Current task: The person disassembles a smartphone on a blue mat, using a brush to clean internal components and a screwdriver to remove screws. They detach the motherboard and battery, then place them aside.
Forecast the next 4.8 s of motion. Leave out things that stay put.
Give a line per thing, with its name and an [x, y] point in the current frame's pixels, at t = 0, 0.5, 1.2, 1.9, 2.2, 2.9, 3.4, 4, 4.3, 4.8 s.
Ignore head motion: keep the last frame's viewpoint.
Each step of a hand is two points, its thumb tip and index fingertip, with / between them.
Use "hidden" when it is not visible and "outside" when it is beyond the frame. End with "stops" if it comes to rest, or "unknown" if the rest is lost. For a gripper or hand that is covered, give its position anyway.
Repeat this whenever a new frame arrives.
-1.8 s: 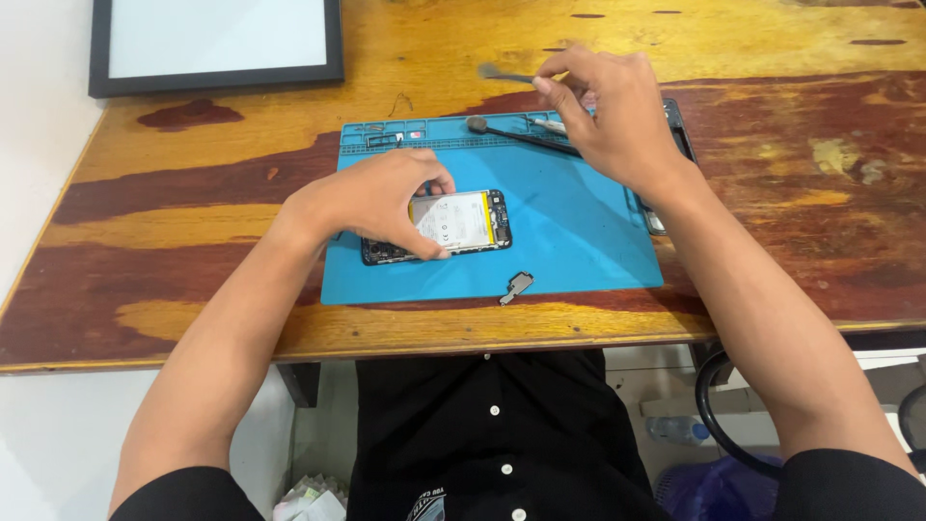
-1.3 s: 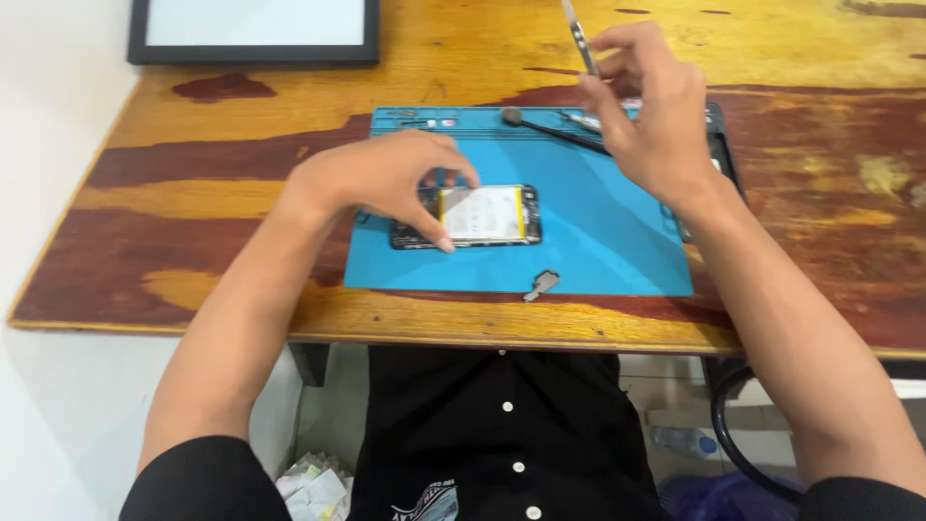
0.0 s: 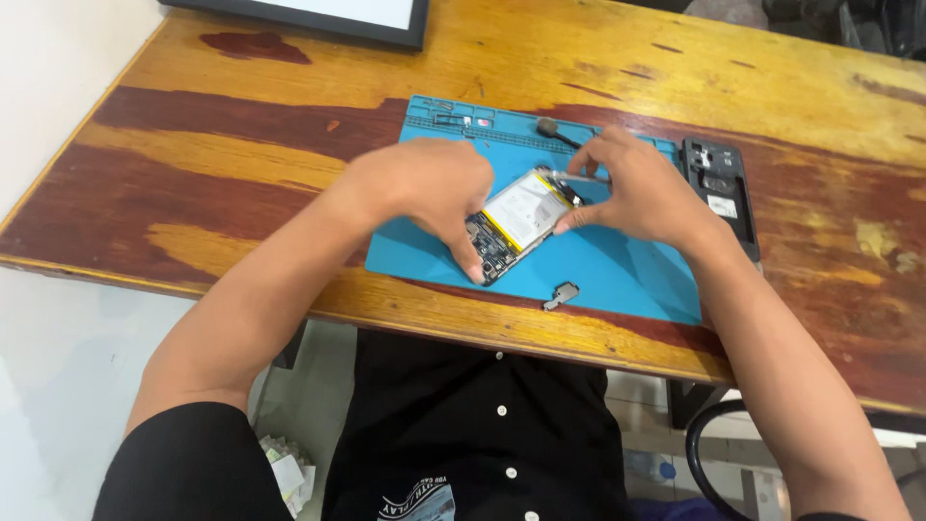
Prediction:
thin metal pry tool: [584, 178] [573, 186] [583, 178] [590, 195] [573, 222] [562, 228] [562, 227] [566, 221] stops
phone motherboard: [489, 250] [494, 259] [561, 254] [569, 221] [561, 218] stops
left hand: [465, 275]/[440, 218] [442, 270]/[452, 216] [525, 271]/[521, 170] [523, 258]/[513, 190] [517, 258]/[538, 180] [507, 258]/[539, 231] [509, 258]/[532, 235] [512, 259]/[552, 227] [513, 261]/[547, 213] [511, 259]/[542, 220]
right hand: [561, 236]/[575, 173] [564, 198]/[571, 180] [588, 191]/[594, 177] [599, 196]/[611, 193] [584, 222]/[598, 217] [574, 227]/[588, 225] [574, 224]/[585, 222] [578, 218]/[591, 216] stops

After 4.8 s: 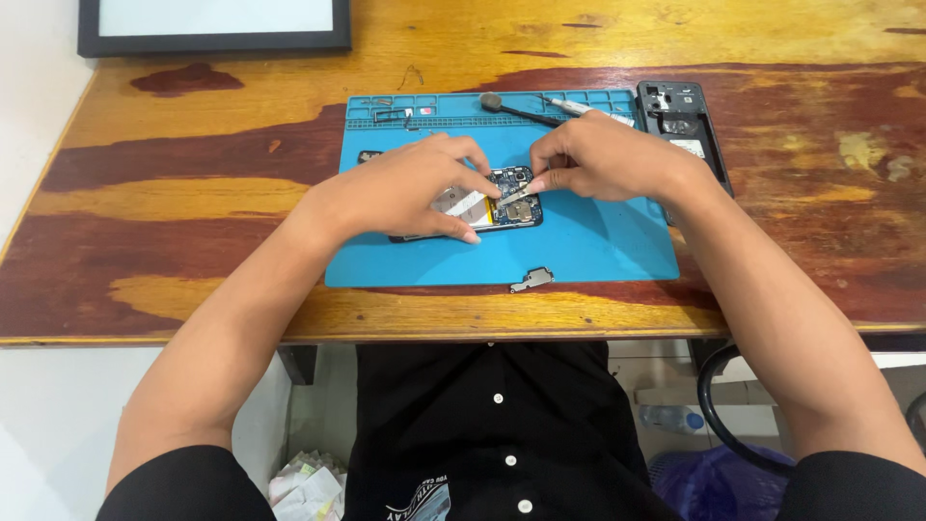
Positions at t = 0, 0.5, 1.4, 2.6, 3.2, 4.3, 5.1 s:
thin metal pry tool: [519, 192] [518, 192] [513, 181] [557, 101] [572, 84] [589, 140] [612, 76]
black cleaning brush: [530, 116] [530, 116] [530, 116] [535, 119] [546, 106] [561, 175] [598, 87]
silver screwdriver: [583, 110] [583, 110] [583, 110] [583, 110] [583, 110] [583, 110] [587, 76]
left hand: [470, 247]/[496, 201] [470, 246]/[498, 202] [467, 246]/[489, 206] [469, 248]/[495, 202] [472, 250]/[493, 203] [488, 245]/[498, 214] [492, 253]/[496, 225]
right hand: [533, 190]/[551, 187] [529, 186]/[546, 182] [528, 174]/[549, 175] [559, 135]/[571, 94] [575, 100]/[589, 108] [582, 168]/[627, 164] [598, 108]/[633, 101]

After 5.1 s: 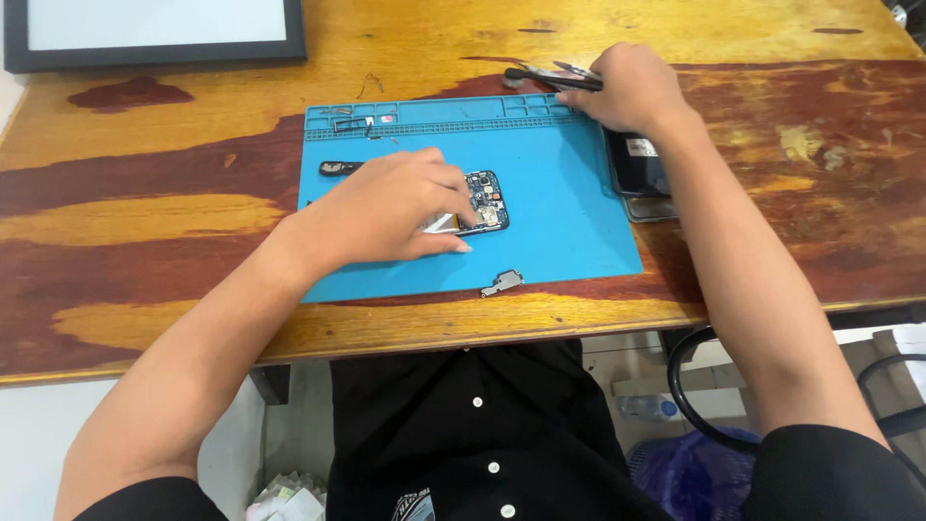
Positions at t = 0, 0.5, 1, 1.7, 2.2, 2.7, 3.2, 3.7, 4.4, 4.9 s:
thin metal pry tool: [576, 69] [562, 159] [539, 146] [548, 146] [552, 124] [542, 134] [541, 120] [551, 119] [537, 136] [542, 113]
black cleaning brush: [563, 81] [544, 153] [519, 125] [524, 185] [522, 172] [516, 182] [507, 163] [519, 167] [508, 170] [510, 147]
silver screwdriver: [550, 71] [565, 172] [532, 182] stops
left hand: [464, 255]/[467, 226] [462, 255]/[462, 225] [456, 262]/[455, 231] [464, 259]/[466, 234] [461, 262]/[465, 234] [463, 271]/[466, 231] [459, 269]/[459, 230] [453, 302]/[463, 233] [440, 299]/[458, 221] [443, 302]/[461, 225]
right hand: [564, 102]/[598, 94] [580, 195]/[593, 199] [548, 137]/[571, 160] [545, 169]/[567, 167] [544, 158]/[573, 154] [532, 174]/[575, 159] [525, 161]/[566, 141] [542, 164]/[589, 148] [526, 170]/[567, 158] [525, 144]/[577, 136]

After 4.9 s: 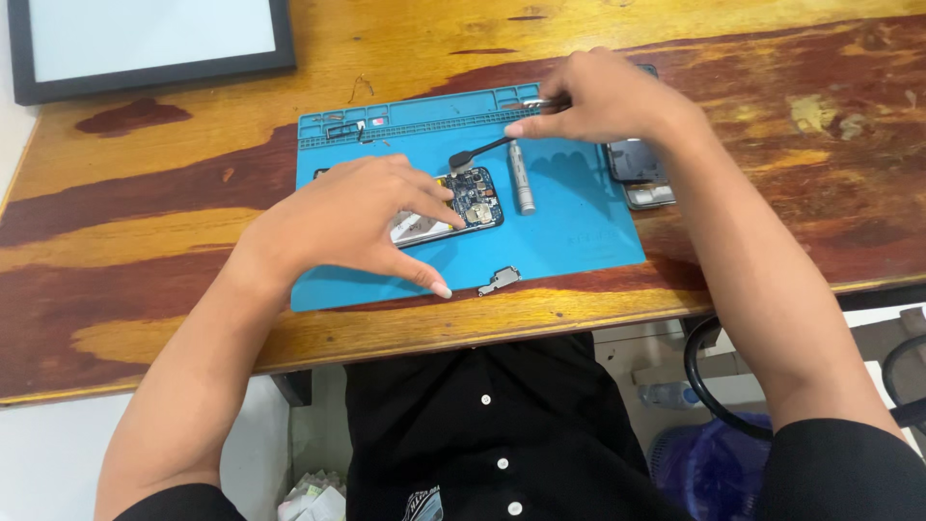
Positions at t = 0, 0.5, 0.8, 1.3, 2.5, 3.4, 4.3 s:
thin metal pry tool: [532, 104] [534, 118] [552, 113] [539, 123] [541, 162] [433, 200] [434, 195]
black cleaning brush: [502, 142] [505, 162] [521, 158] [511, 166] [505, 213] [390, 246] [393, 228]
left hand: [438, 301]/[453, 224] [438, 296]/[453, 224] [439, 291]/[451, 226] [437, 291]/[450, 229] [402, 252]/[412, 182] [377, 170]/[381, 141] [384, 179]/[370, 176]
right hand: [517, 138]/[571, 125] [527, 157]/[568, 137] [548, 155]/[581, 129] [531, 162]/[561, 146] [532, 204]/[575, 185] [422, 228]/[453, 214] [423, 219]/[456, 205]

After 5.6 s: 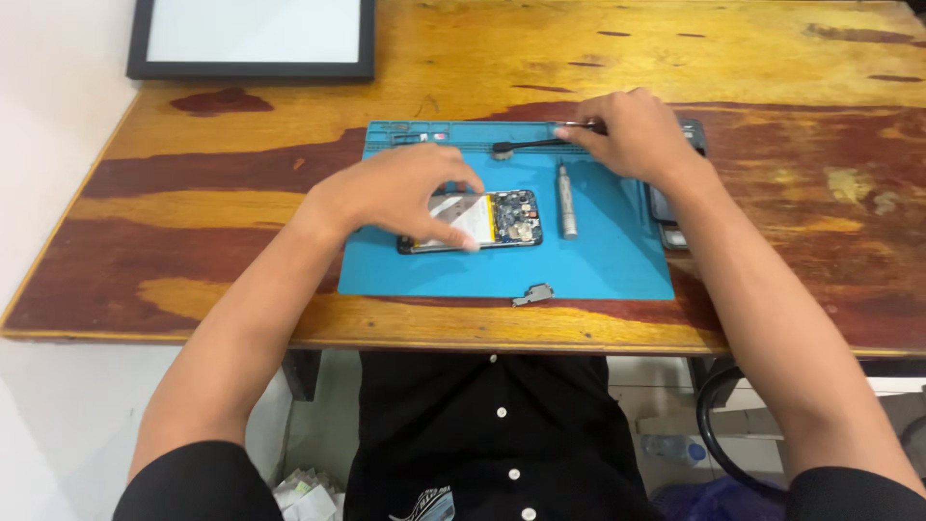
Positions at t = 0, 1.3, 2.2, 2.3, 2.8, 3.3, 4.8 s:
opened smartphone with white battery: [469, 221] [463, 228] [461, 156] [463, 157] [465, 157] [461, 168] [445, 169]
thin metal pry tool: [572, 124] [526, 139] [539, 102] [533, 124] [522, 128] [521, 133] [530, 126]
black cleaning brush: [550, 142] [516, 146] stops
phone motherboard: [517, 217] [511, 226] [473, 105] [475, 104] [478, 107] [470, 120] [461, 119]
left hand: [466, 251]/[472, 194] [475, 268]/[474, 194] [484, 157]/[503, 149] [483, 151]/[500, 148] [485, 156]/[503, 144] [467, 114]/[487, 126] [481, 130]/[480, 123]
right hand: [560, 136]/[575, 129] [512, 151]/[528, 143] [542, 112]/[550, 113] [530, 132]/[539, 133] [517, 140]/[523, 128] [509, 146]/[519, 132] [529, 130]/[529, 121]

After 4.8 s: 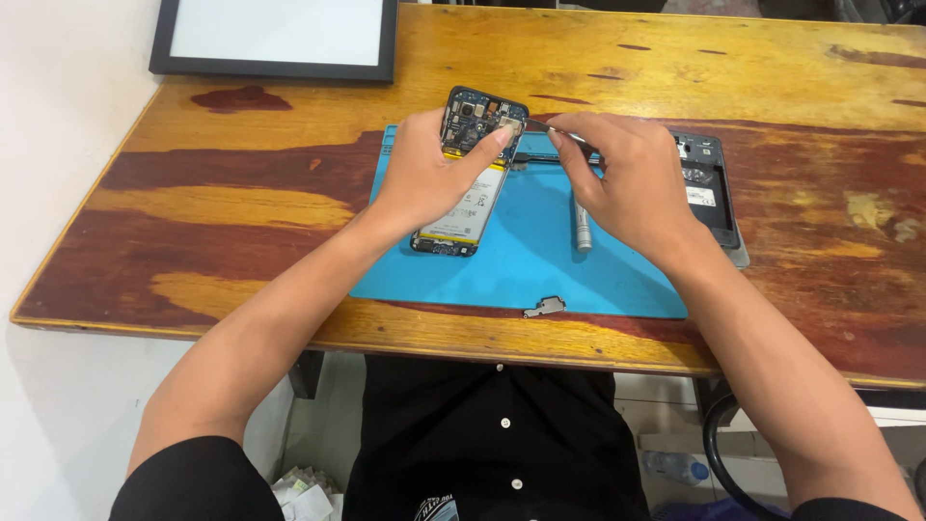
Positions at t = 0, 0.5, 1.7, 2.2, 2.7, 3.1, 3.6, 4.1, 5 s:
opened smartphone with white battery: [467, 174] [468, 174] [471, 176] [467, 205] [457, 213] [454, 214] [454, 214] [452, 217] [447, 221]
thin metal pry tool: [557, 133] [552, 136] [558, 127] [555, 174] [551, 137] [538, 158] [530, 155] [524, 159] [553, 147]
phone motherboard: [486, 123] [486, 124] [493, 129] [506, 163] [504, 183] [501, 183] [500, 183] [501, 185] [512, 183]
left hand: [507, 135]/[505, 128] [510, 137]/[507, 131] [458, 89]/[522, 98] [475, 111]/[528, 159] [486, 124]/[517, 194] [483, 124]/[517, 193] [484, 126]/[514, 198] [485, 132]/[514, 202] [496, 164]/[494, 191]
right hand: [556, 137]/[556, 128] [553, 140]/[553, 129] [543, 152]/[553, 125] [508, 189]/[517, 126] [556, 139]/[561, 133] [547, 162]/[548, 152] [556, 161]/[545, 152] [529, 164]/[537, 160] [525, 176]/[541, 181]

